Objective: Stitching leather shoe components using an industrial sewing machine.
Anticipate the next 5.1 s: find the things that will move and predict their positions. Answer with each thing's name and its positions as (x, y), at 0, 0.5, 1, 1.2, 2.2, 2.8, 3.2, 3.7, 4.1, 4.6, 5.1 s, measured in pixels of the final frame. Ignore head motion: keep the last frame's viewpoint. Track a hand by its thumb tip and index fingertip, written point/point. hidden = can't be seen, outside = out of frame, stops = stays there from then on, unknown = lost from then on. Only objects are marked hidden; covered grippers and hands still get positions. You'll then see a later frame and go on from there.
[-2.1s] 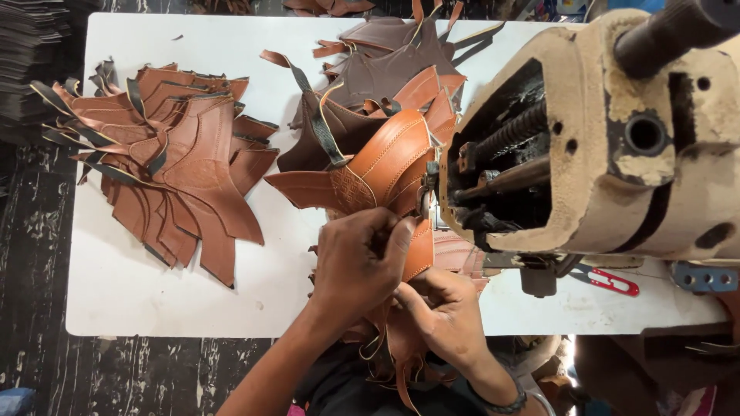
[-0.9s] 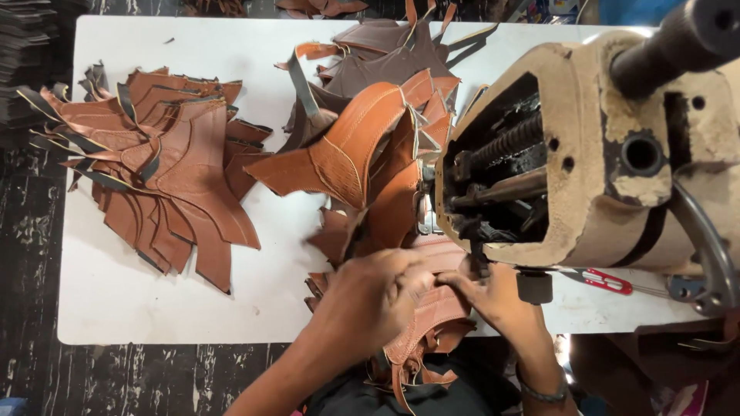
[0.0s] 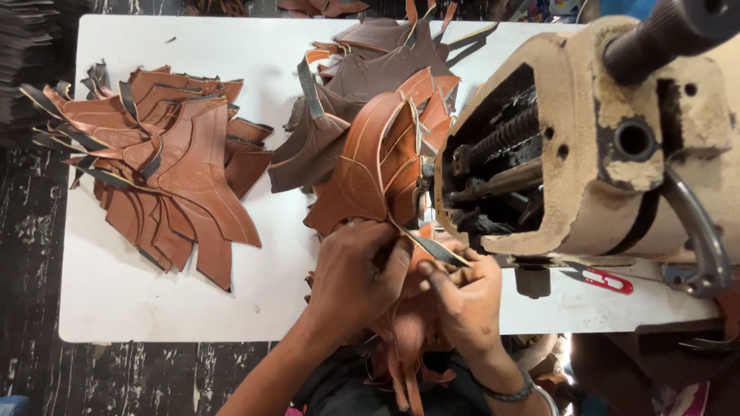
brown leather sandal upper: (361, 173) (361, 173) (361, 173) (356, 127) (360, 132) (352, 135) (352, 135) (352, 135) (352, 135) (336, 116) (357, 119)
brown leather sandal upper: (407, 295) (401, 273) (389, 272) (383, 272) (373, 192) (365, 183) (365, 183) (365, 183) (365, 183) (373, 138) (374, 145)
brown leather sandal upper: hidden hidden hidden hidden (410, 313) (399, 277) (399, 271) (391, 267) (381, 269) (391, 196) (406, 192)
left hand: (404, 242)/(398, 249) (396, 229)/(392, 235) (400, 202)/(405, 204) (399, 184)/(398, 190) (363, 247)/(347, 171) (395, 231)/(389, 246) (396, 231)/(387, 246) (396, 219)/(381, 225) (405, 185)/(390, 198) (416, 233)/(358, 149) (434, 261)/(380, 173)
right hand: (422, 264)/(426, 259) (387, 296)/(390, 303) (390, 270)/(393, 274) (391, 252)/(390, 254) (462, 297)/(474, 282) (402, 296)/(404, 298) (389, 309)/(393, 313) (390, 290)/(388, 293) (394, 265)/(388, 266) (445, 259)/(453, 258) (447, 275)/(459, 270)

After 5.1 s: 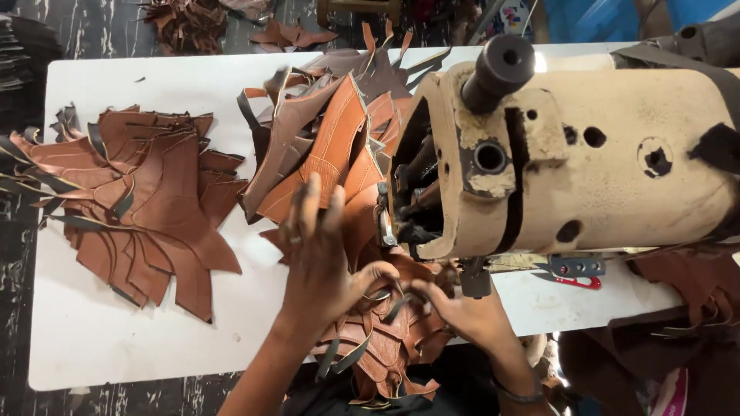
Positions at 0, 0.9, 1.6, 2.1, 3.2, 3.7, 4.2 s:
brown leather sandal upper: (324, 168) (318, 192) (318, 192) (318, 192) (320, 174) (351, 163) (351, 131)
brown leather sandal upper: (356, 208) (308, 227) (308, 227) (308, 227) hidden hidden hidden
brown leather sandal upper: (387, 306) (380, 286) (365, 289) (361, 283) (309, 250) (335, 231) (320, 246)
left hand: (397, 271)/(335, 192) (382, 251)/(368, 267) (369, 247)/(365, 249) (365, 234)/(367, 233) (394, 291)/(338, 195) (390, 286)/(340, 196) (387, 271)/(381, 279)
right hand: (419, 283)/(432, 277) (378, 306)/(375, 293) (358, 312)/(366, 323) (360, 305)/(358, 310) (413, 261)/(413, 256) (414, 268)/(434, 242) (404, 290)/(425, 275)

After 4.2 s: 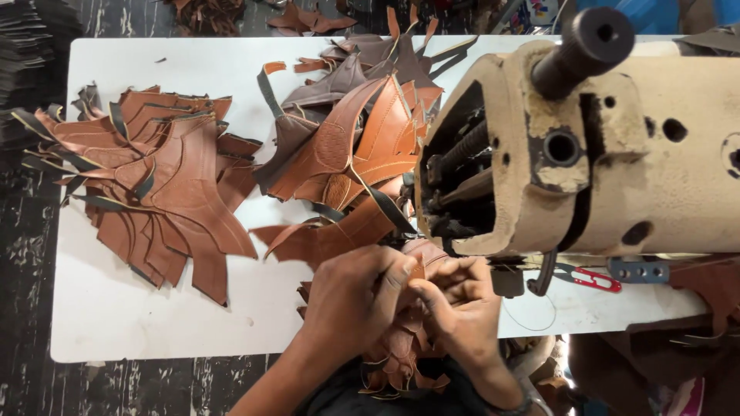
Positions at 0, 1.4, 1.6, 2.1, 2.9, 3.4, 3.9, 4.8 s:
brown leather sandal upper: (341, 235) (341, 235) (317, 168) (359, 170) (345, 187) (345, 187) (345, 187) (371, 145)
brown leather sandal upper: (405, 295) (375, 288) (370, 283) (371, 210) hidden hidden hidden hidden
brown leather sandal upper: hidden hidden hidden (394, 289) (385, 288) (381, 280) (357, 263) (369, 204)
left hand: (408, 263)/(401, 271) (390, 195)/(383, 208) (394, 183)/(386, 188) (365, 205)/(341, 165) (398, 240)/(381, 259) (390, 225)/(385, 235) (390, 211)/(389, 209) (402, 246)/(340, 164)
right hand: (420, 283)/(441, 270) (378, 259)/(371, 261) (375, 253)/(369, 247) (437, 247)/(437, 243) (416, 274)/(429, 254) (371, 312)/(374, 317) (369, 276)/(364, 279) (444, 253)/(450, 251)

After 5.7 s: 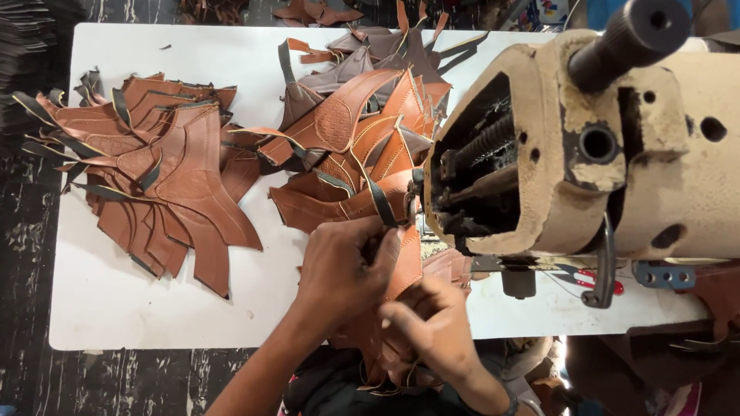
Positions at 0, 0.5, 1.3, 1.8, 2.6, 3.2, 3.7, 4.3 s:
brown leather sandal upper: (341, 202) (341, 202) (341, 202) (351, 158) hidden hidden hidden hidden
brown leather sandal upper: (387, 289) (376, 280) (365, 268) (373, 205) (348, 202) (348, 202) (346, 164) (351, 161)
brown leather sandal upper: hidden hidden hidden (395, 305) (385, 280) (367, 259) (367, 217) (367, 208)
left hand: (397, 229)/(388, 239) (392, 223)/(390, 225) (396, 191)/(368, 195) (395, 221)/(350, 162) (394, 228)/(387, 243) (395, 191)/(387, 206) (412, 259)/(339, 173) (427, 294)/(408, 234)
right hand: (386, 309)/(394, 307) (365, 311)/(366, 313) (384, 265)/(381, 252) (444, 275)/(464, 257) (391, 301)/(392, 300) (384, 266)/(378, 260) (449, 263)/(446, 263) (428, 308)/(440, 262)

